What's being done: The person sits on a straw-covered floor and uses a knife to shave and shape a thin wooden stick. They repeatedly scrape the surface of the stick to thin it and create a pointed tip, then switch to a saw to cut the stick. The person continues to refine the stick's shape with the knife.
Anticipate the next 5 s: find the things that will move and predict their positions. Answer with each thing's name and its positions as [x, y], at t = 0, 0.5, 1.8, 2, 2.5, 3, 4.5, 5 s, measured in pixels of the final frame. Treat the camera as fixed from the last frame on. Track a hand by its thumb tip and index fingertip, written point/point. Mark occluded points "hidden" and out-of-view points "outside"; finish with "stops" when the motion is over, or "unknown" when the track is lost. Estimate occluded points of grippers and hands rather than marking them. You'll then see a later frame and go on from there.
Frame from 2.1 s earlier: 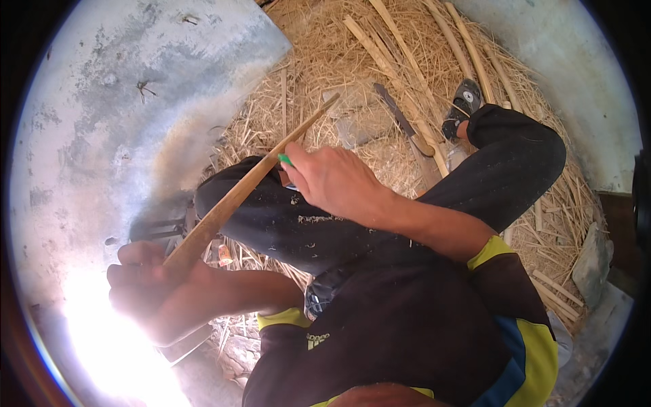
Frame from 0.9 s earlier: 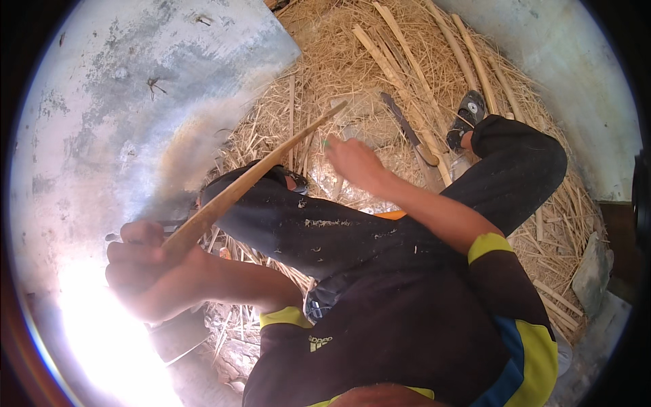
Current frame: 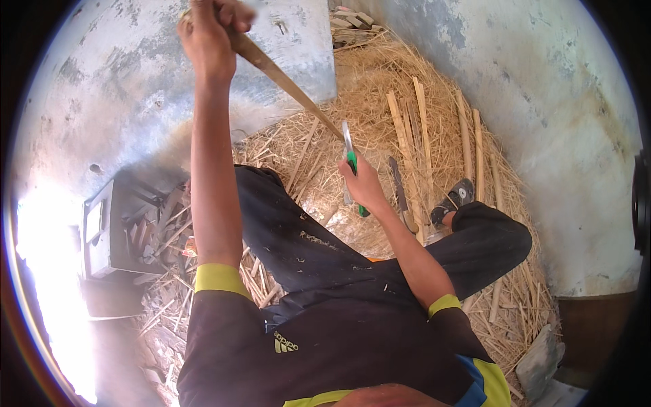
long thin bamboo stick: [275, 73] [287, 78] [307, 104] [326, 103] [321, 92] [339, 102] [333, 102] [337, 106]
green utility knife: [352, 163] [356, 116] [386, 205] stops
long dark machete with hooked handle: [401, 197] hidden [405, 210] [408, 171] [365, 196] [387, 139] [360, 130] [364, 140]
left hand: outside/[219, 22] outside [257, 54]/[272, 87] [291, 56]/[298, 87] [328, 72]/[330, 98] [314, 54]/[320, 85] [306, 54]/[310, 83] [311, 60]/[308, 89]
right hand: [340, 162]/[346, 169] [333, 120]/[340, 111] [401, 215]/[409, 215] [407, 185]/[408, 191] [373, 207]/[375, 207] [387, 165]/[386, 168] [363, 150]/[356, 162] [367, 159]/[366, 170]

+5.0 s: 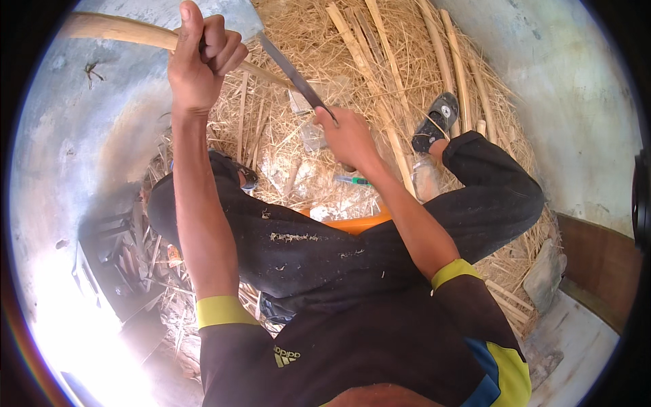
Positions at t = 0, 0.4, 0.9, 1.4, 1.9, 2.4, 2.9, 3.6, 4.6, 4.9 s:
long thin bamboo stick: [244, 66] [261, 62] [243, 61] [235, 56] [244, 51] [235, 58] [243, 53] [216, 44] [225, 47] [231, 42]
long dark machete with hooked handle: [307, 92] [305, 89] [305, 87] [303, 85] [323, 90] [315, 111] [335, 114] [330, 101] [358, 138] [357, 119]
left hand: [171, 19]/[190, 61] [220, 18]/[207, 62] [200, 7]/[192, 45] [176, 6]/[191, 38] outside/[196, 30] [181, 2]/[187, 40] [187, 1]/[198, 40] [158, 12]/[173, 28] [227, 10]/[210, 27] [222, 2]/[214, 18]
right hand: [320, 111]/[323, 123] [316, 116]/[322, 122] [319, 118]/[320, 119] [313, 119]/[313, 121] [336, 115]/[336, 125] [325, 134]/[326, 134] [338, 128]/[333, 143] [340, 121]/[331, 125] [368, 162]/[371, 155] [357, 133]/[362, 132]

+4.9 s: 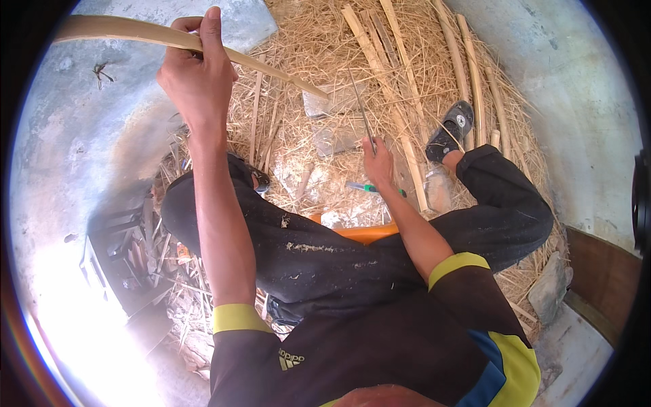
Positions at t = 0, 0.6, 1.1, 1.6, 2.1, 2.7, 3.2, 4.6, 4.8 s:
long thin bamboo stick: [234, 56] [207, 51] [207, 50] [197, 55] [200, 55] [203, 53] [225, 54] [204, 56] [195, 66]
long dark machete with hooked handle: [367, 126] [312, 78] [316, 78] [330, 85] [314, 86] [327, 95] [318, 120] [317, 98] [313, 123]
left hand: [223, 14]/[215, 30] [214, 35]/[220, 20] [210, 37]/[223, 30] [206, 39]/[221, 31] [209, 43]/[225, 41] [209, 25]/[227, 15] [221, 30]/[251, 60] [195, 51]/[232, 69] [187, 40]/[218, 58]
right hand: [367, 141]/[373, 139] [317, 114]/[321, 123] [312, 106]/[312, 112] [341, 128]/[339, 130] [310, 117]/[312, 113] [336, 140]/[335, 147] [333, 150]/[336, 155] [327, 135]/[329, 139] [331, 142]/[331, 139]

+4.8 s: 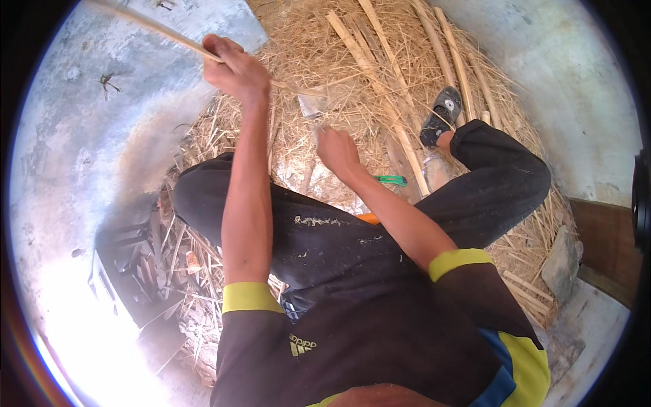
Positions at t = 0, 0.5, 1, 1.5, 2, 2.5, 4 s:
long thin bamboo stick: [214, 56] [210, 51] [212, 33] [278, 53] [243, 76] [211, 84] [74, 47]
green utility knife: [386, 179] [386, 179] [386, 179] [386, 179] [372, 179] [379, 177] [248, 82]
long dark machete with hooked handle: [315, 118] [310, 94] [337, 95] [334, 118] [379, 133] stops
left hand: [209, 33]/[233, 50] [205, 30]/[233, 45] [208, 20]/[229, 34] [231, 4]/[225, 17] [158, 32]/[174, 45] [119, 76]/[141, 74] unknown
right hand: [333, 132]/[333, 131] [327, 125]/[328, 134] [336, 125]/[334, 132] [339, 142]/[341, 148] [382, 175]/[382, 172] [387, 181]/[388, 178] [245, 72]/[265, 62]

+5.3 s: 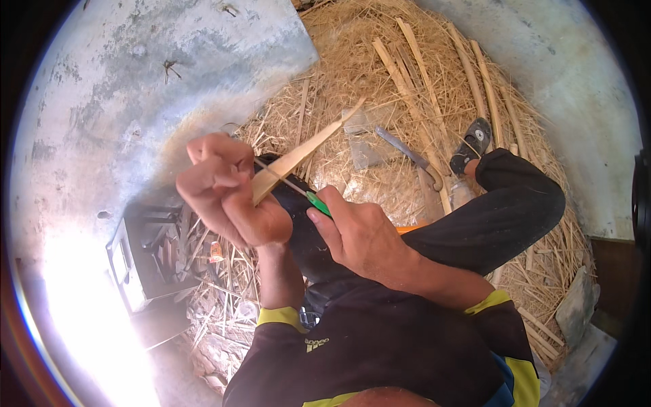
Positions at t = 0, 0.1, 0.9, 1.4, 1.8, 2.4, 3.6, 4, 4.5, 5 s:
long thin bamboo stick: [293, 159] [286, 160] [293, 160] [290, 149] [288, 161] [293, 150] [320, 123] [315, 127] [312, 142] [319, 129]
green utility knife: [317, 202] [310, 204] [335, 186] [351, 157] [324, 171] [380, 147] [353, 153] [371, 153] [331, 197] [376, 155]
left hand: [237, 180]/[222, 168] [237, 182]/[217, 172] [220, 170]/[259, 175] [209, 162]/[243, 178] [198, 191]/[253, 204] [180, 184]/[235, 197] [285, 148]/[273, 144] [276, 146]/[260, 142] [283, 173]/[262, 168] [293, 163]/[274, 159]
right hand: [310, 220]/[320, 205] [311, 222]/[323, 208] [334, 186]/[343, 181] [343, 170]/[352, 166] [319, 183]/[333, 177] [376, 158]/[383, 155] [349, 174]/[360, 169] [353, 167]/[363, 164] [326, 223]/[341, 210] [359, 175]/[372, 173]

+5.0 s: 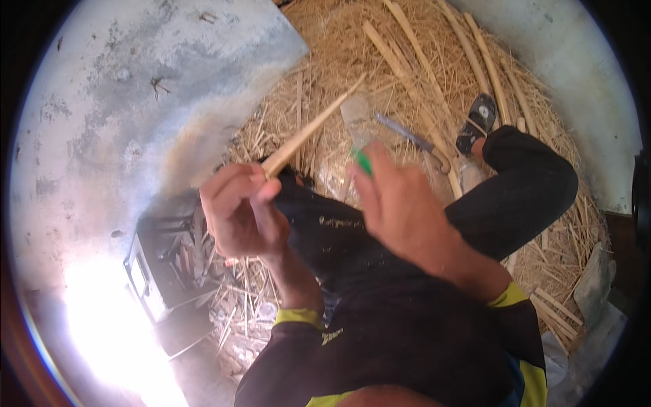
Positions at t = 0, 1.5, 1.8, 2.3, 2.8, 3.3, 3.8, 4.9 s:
long thin bamboo stick: [297, 140] [283, 201] [283, 203] [263, 218] [280, 271] [252, 264] [252, 256] [261, 229]
green utility knife: [362, 161] [312, 221] [305, 225] [278, 273] [319, 271] [392, 183] [332, 210] [362, 159]
left hand: [272, 182]/[255, 178] [236, 291]/[224, 254] [212, 298]/[223, 267] [153, 366]/[162, 324] [217, 401]/[193, 341] [192, 368]/[180, 304] [216, 340]/[171, 316] [199, 334]/[164, 310]
right hand: [350, 180]/[365, 176] [315, 230]/[328, 218] [308, 241]/[325, 229] [292, 284]/[307, 265] [324, 283]/[343, 275] [388, 186]/[394, 178] [328, 227]/[337, 212] [359, 176]/[368, 170]

